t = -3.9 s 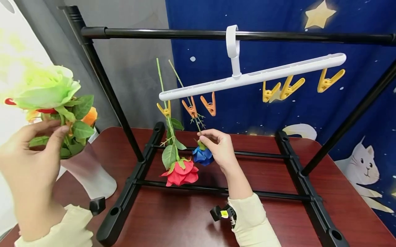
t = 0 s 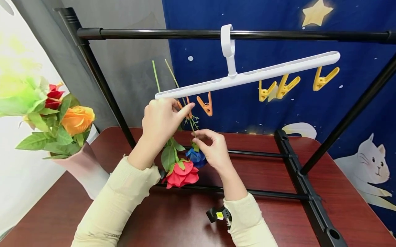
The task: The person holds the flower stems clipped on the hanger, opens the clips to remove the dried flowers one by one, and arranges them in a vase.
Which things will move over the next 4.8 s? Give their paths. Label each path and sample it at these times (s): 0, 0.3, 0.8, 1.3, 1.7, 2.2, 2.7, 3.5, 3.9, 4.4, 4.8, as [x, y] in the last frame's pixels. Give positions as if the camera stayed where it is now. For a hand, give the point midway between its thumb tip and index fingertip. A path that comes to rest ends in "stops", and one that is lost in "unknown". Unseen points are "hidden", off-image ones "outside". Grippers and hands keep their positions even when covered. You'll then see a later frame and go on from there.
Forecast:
blue rose: [196, 157] [196, 156] [207, 157] [233, 164] [249, 172] [247, 178] [244, 183] [251, 185] [255, 192] [232, 175] [215, 160]
orange clip: [185, 108] [186, 107] [185, 106] [177, 109] stops
left hand: [182, 110] [183, 110] [182, 108] [180, 123] [196, 146] [212, 161] [221, 172] [222, 174] [219, 174] [195, 166] [176, 152]
right hand: [188, 137] [189, 137] [199, 136] [219, 145] [229, 155] [226, 168] [221, 176] [226, 179] [231, 162] [241, 147] [227, 154]

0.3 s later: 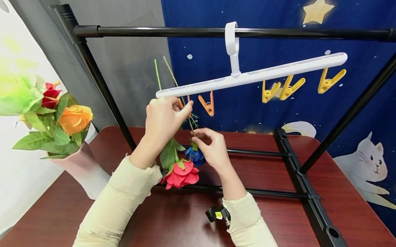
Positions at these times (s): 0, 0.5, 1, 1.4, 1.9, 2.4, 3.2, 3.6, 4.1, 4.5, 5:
blue rose: [196, 156] [207, 156] [233, 164] [249, 172] [247, 178] [243, 183] [250, 185] [254, 192] [232, 175] [215, 160] [188, 138]
orange clip: [185, 106] [184, 105] [175, 109] stops
left hand: [182, 109] [181, 107] [179, 123] [196, 146] [212, 160] [220, 172] [221, 174] [218, 174] [195, 166] [176, 152] [150, 137]
right hand: [188, 136] [199, 136] [218, 145] [228, 155] [225, 168] [221, 176] [225, 178] [231, 162] [240, 147] [227, 153] [199, 142]

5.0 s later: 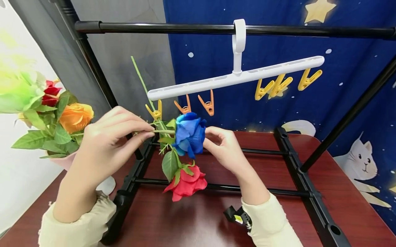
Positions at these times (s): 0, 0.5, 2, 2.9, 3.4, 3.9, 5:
blue rose: [189, 135] [162, 112] [122, 79] [80, 87] [57, 91] [66, 94] [57, 95]
left hand: [149, 134] [122, 117] [91, 94] unknown
right hand: [194, 138] [170, 154] [176, 156] stops

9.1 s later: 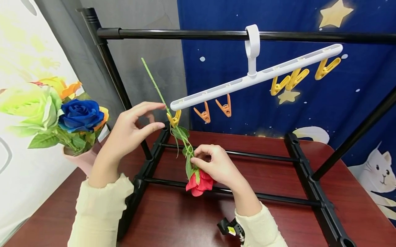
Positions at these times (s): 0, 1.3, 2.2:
red rose with leafy stem: [199, 182] [212, 175] [226, 165]
white clip hanger: [256, 78] [244, 77] [253, 82]
left hand: [160, 116] [175, 124] [175, 119]
right hand: [187, 161] [197, 157] [210, 150]

